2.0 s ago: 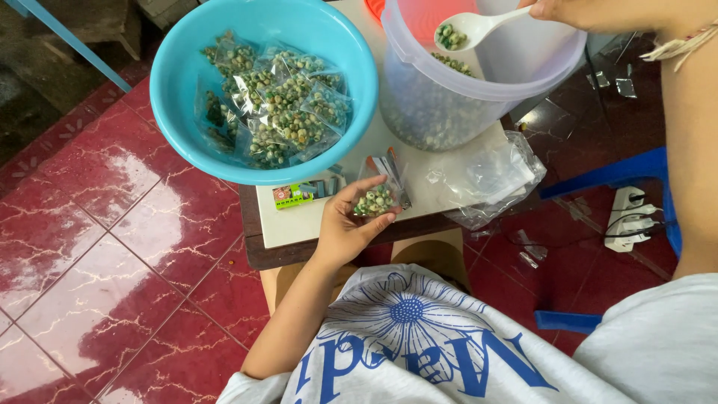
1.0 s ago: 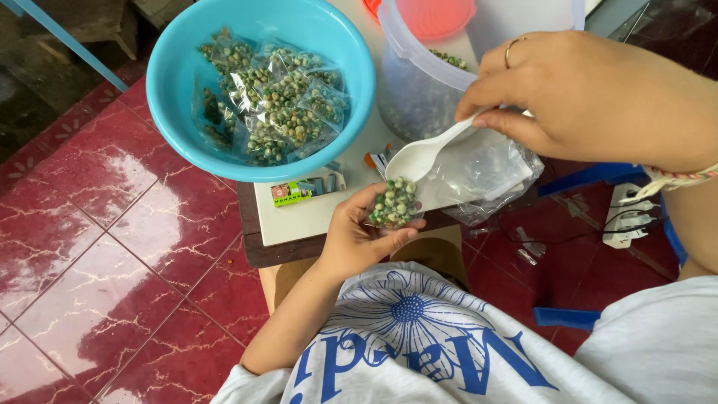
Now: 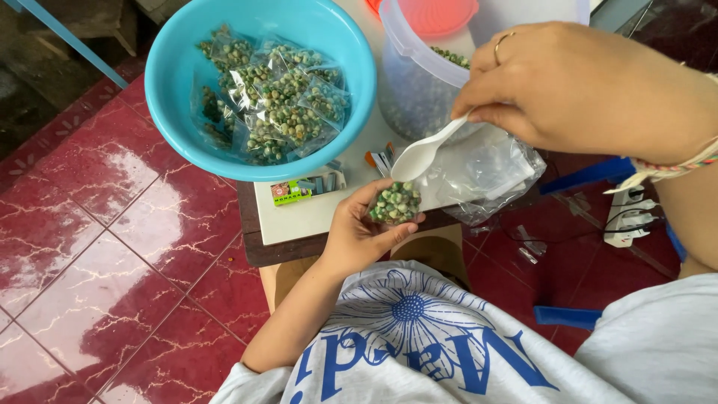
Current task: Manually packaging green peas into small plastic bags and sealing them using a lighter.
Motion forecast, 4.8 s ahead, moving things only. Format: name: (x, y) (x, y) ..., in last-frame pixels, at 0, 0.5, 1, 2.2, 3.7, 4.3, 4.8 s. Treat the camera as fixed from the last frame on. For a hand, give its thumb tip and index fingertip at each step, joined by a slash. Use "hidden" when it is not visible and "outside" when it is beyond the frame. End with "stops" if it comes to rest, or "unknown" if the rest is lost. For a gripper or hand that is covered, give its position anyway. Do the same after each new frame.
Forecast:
white plastic spoon: (433, 143) (422, 160) (502, 21) (449, 89) stops
small clear bag of green peas: (395, 201) (393, 206) (383, 198) (398, 215) (408, 232) (401, 230) (392, 224)
left hand: (413, 230)/(403, 186) (414, 228)/(407, 186) (408, 220)/(399, 179) (391, 198)/(390, 194) (391, 201)/(398, 192) (388, 211)/(382, 186) (378, 206)/(370, 177)
right hand: (481, 118)/(457, 108) (458, 137)/(441, 130) (561, 11)/(585, 16) (396, 197)/(399, 195) (420, 197)/(419, 196) (433, 207)/(412, 203) (403, 197)/(401, 196)

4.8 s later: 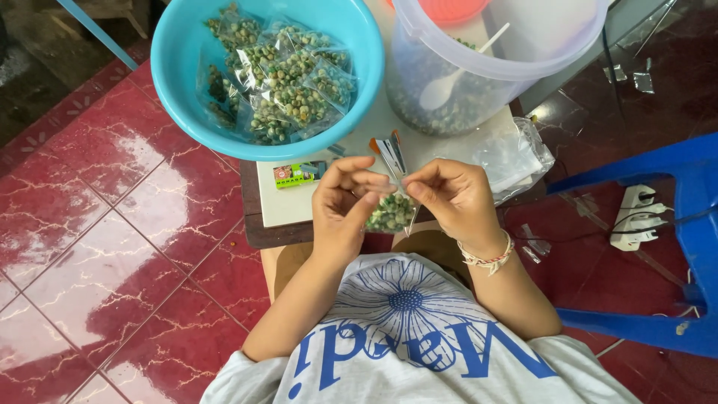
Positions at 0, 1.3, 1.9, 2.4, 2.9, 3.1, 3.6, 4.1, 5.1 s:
small clear bag of green peas: (393, 210) (377, 203) (364, 201) (377, 209) (373, 202) (376, 202) (378, 205) (376, 206) (371, 198)
small orange and metal stapler: (389, 154) (389, 154) (387, 151) (440, 160) (448, 168) (429, 188) (415, 197) (413, 196) (411, 201)
left hand: (379, 190)/(373, 161) (408, 204)/(384, 159) (392, 202)/(369, 160) (404, 211)/(379, 159) (396, 206)/(368, 153) (398, 207)/(369, 153) (400, 207)/(376, 154) (395, 207)/(378, 159) (403, 206)/(387, 179)
right hand: (405, 183)/(404, 181) (401, 178)/(404, 182) (393, 161)/(398, 135) (420, 182)/(415, 145) (496, 149)/(418, 157) (456, 169)/(427, 198) (427, 167)/(429, 199) (432, 162)/(422, 195) (421, 167)/(426, 204)

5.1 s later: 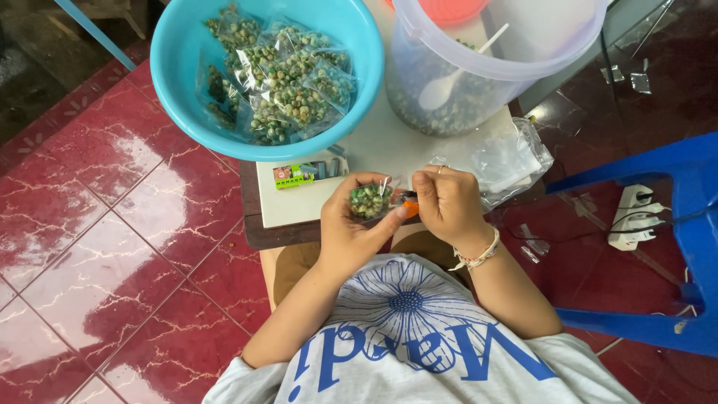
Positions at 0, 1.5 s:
small orange and metal stapler: (411, 203) (446, 155)
left hand: (403, 208)/(387, 181) (376, 193)/(386, 185)
right hand: (421, 168)/(426, 206) (435, 169)/(444, 148)

